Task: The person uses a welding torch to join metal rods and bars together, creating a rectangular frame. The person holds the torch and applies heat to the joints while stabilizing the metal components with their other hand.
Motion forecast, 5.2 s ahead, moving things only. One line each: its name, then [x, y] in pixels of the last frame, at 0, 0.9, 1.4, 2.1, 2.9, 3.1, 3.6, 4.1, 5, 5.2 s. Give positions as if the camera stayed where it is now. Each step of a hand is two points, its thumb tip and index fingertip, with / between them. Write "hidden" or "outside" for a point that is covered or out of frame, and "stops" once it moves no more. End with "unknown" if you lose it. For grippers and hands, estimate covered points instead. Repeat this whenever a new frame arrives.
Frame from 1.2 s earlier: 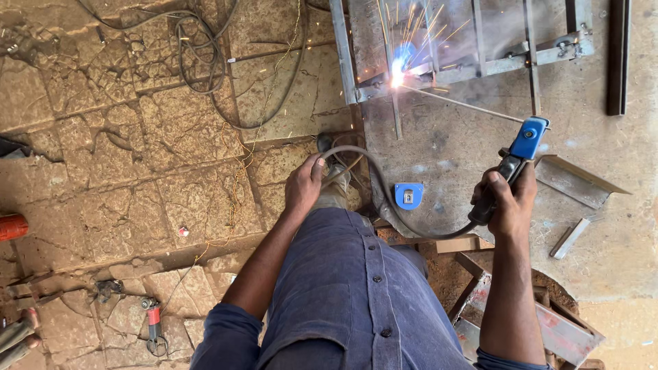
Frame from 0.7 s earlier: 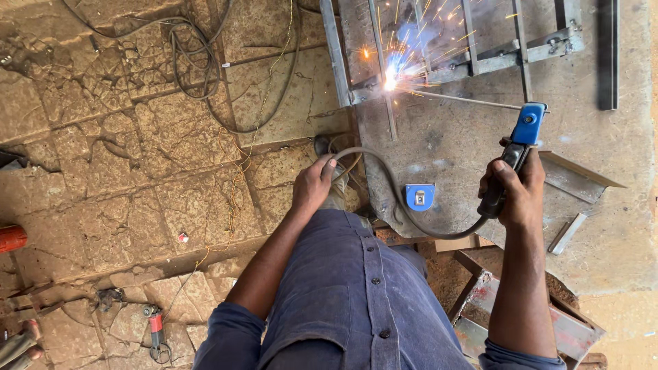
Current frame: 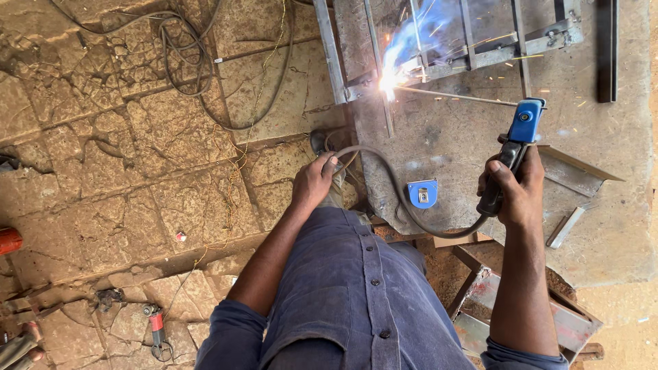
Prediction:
blue and black welding torch with electrode: [513, 151] [528, 155] [543, 156] [548, 153] [552, 151] [552, 152] [551, 151] [553, 147] [598, 150] [602, 153]
thick dark welding cable: [396, 187] [397, 190] [397, 187] [405, 187] [408, 185] [409, 186] [410, 188] [409, 203] [436, 215] [436, 215]
left hand: [335, 159]/[332, 155] [335, 159]/[332, 153] [331, 162]/[330, 157] [338, 161]/[336, 157] [343, 160]/[339, 155] [343, 160]/[339, 154] [341, 162]/[339, 158] [340, 171]/[340, 166] [294, 239]/[303, 231] [294, 236]/[314, 226]
right hand: [492, 165]/[504, 141] [510, 161]/[520, 138] [531, 160]/[534, 145] [534, 156]/[539, 139] [537, 156]/[541, 137] [537, 156]/[541, 137] [536, 157]/[540, 138] [535, 152]/[544, 133] [591, 152]/[586, 137] [592, 156]/[588, 139]

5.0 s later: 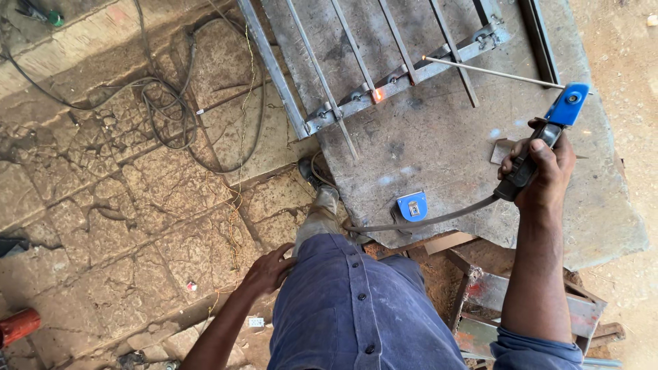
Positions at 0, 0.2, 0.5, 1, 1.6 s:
blue and black welding torch with electrode: [544, 139] [547, 141] [554, 152] [552, 152] [553, 162]
left hand: [290, 271]/[298, 262] [289, 269]/[308, 255] [301, 245]/[303, 242] [266, 291]/[275, 278] [264, 286]/[265, 273]
right hand: [535, 142]/[532, 127] [537, 146]/[534, 129] [544, 156]/[542, 140] [543, 161]/[542, 145] [549, 169]/[546, 155]

